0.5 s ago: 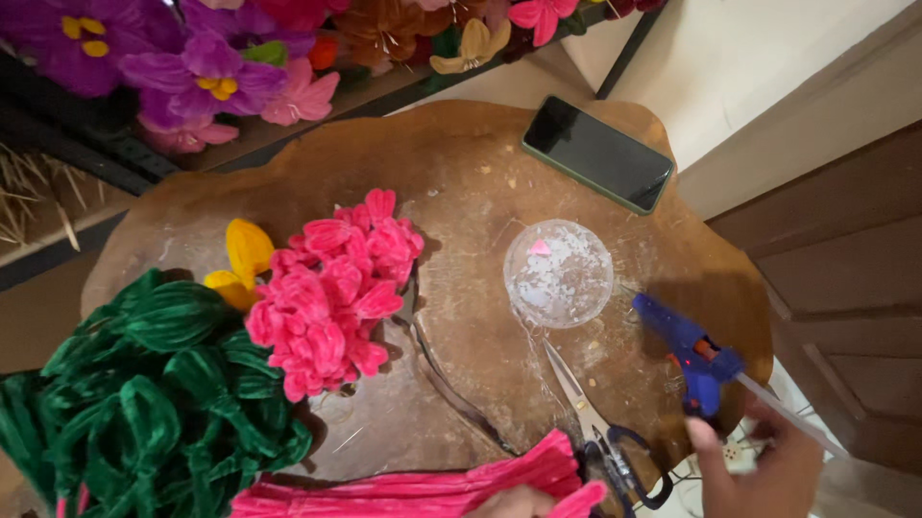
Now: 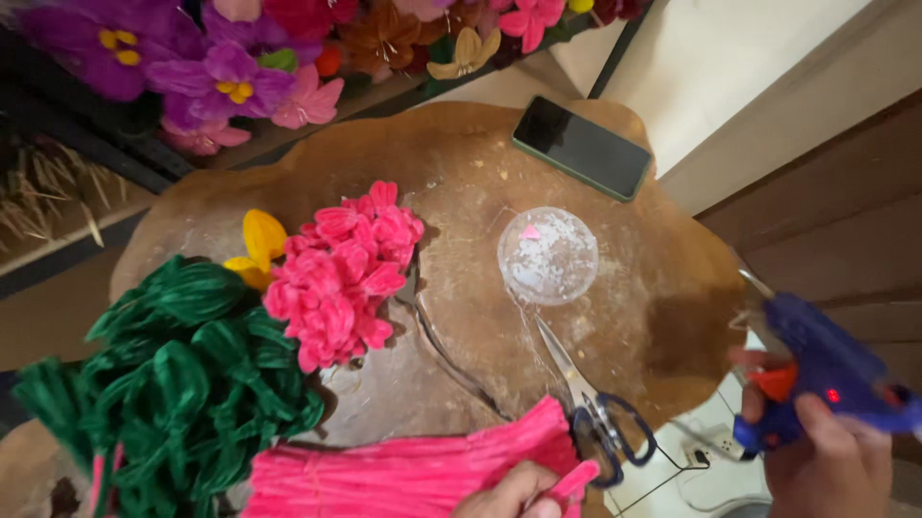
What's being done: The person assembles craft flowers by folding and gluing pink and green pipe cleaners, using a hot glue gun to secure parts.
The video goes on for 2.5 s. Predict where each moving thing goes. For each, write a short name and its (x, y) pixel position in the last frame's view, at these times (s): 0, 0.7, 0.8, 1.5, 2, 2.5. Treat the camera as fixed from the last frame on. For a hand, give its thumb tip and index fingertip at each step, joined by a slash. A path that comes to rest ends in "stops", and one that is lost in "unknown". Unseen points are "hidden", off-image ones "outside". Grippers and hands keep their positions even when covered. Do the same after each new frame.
blue hot glue gun: (824, 371) outside outside outside outside outside
folded pink pipe cleaner: (573, 481) outside outside outside outside outside
left hand: (560, 501)/(564, 504) outside outside outside outside outside
right hand: (794, 399)/(765, 371) outside outside outside outside outside

